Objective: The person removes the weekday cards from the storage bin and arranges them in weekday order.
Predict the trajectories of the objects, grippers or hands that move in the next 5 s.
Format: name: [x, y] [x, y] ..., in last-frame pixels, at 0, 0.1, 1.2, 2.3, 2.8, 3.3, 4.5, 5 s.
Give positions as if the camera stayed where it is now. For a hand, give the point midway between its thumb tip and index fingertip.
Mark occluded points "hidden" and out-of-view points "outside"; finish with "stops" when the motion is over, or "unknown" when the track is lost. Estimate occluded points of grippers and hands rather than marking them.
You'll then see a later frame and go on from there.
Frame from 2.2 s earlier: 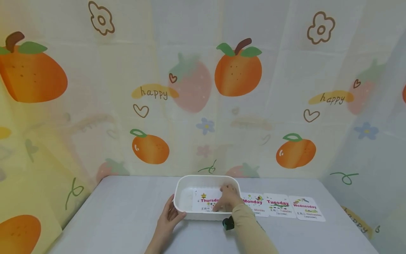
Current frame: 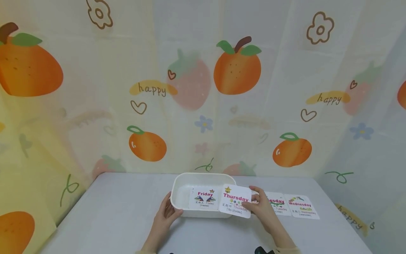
Thursday card: [235, 201] [240, 208] [254, 231] [254, 229] [255, 229] [254, 229] [260, 227] [260, 227]
right hand: [241, 194] [245, 199] [257, 222] [258, 223] [258, 224] [259, 223] [216, 190] [209, 189]

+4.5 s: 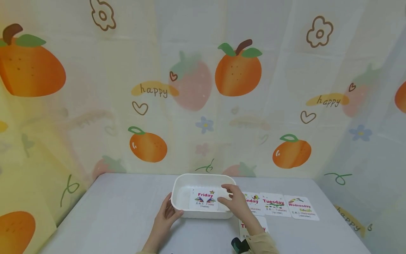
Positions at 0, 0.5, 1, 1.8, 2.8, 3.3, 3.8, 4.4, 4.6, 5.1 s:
Friday card: [206, 198] [206, 198] [206, 198] [206, 198] [208, 199] [208, 198] [209, 195] [212, 191] [216, 190] [235, 201]
right hand: [216, 191] [209, 190] [207, 193] [207, 194] [210, 197] [211, 195] [212, 188] [218, 183] [222, 182] [241, 191]

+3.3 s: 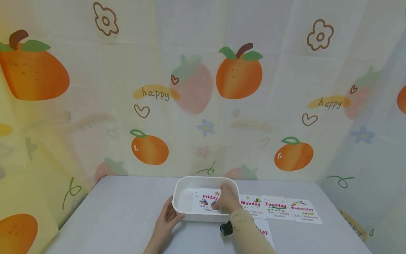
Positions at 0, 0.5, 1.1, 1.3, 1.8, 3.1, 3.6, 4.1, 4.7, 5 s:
Friday card: [210, 200] [210, 197] [214, 193] [218, 193] [237, 203] [289, 236] stops
right hand: [213, 197] [214, 190] [219, 185] [224, 185] [243, 194] [292, 225] stops

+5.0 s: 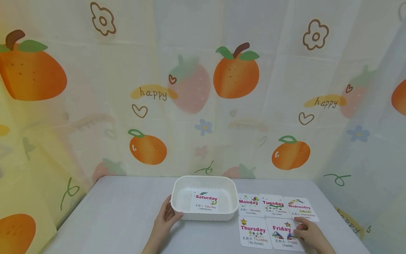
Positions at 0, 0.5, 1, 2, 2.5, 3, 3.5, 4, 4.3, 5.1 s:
right hand: [289, 224] [288, 223] [275, 209] [226, 190] [212, 190] [208, 193] [209, 195] [210, 199] stops

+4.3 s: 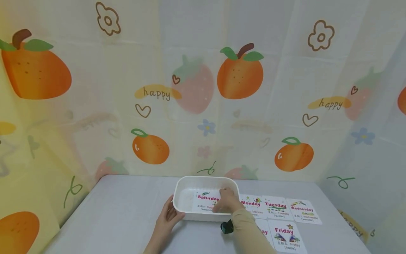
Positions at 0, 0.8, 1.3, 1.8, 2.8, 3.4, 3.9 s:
Saturday card: [208, 201] [209, 201] [209, 200] [211, 198] [215, 189] [227, 189] [252, 202]
right hand: [213, 200] [212, 199] [212, 199] [214, 196] [220, 182] [233, 183] [257, 194]

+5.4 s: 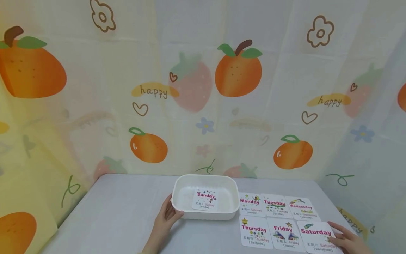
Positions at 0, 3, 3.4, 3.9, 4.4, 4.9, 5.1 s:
right hand: [322, 229] [292, 210] [264, 202] [236, 190] [215, 189] [208, 193] [207, 194]

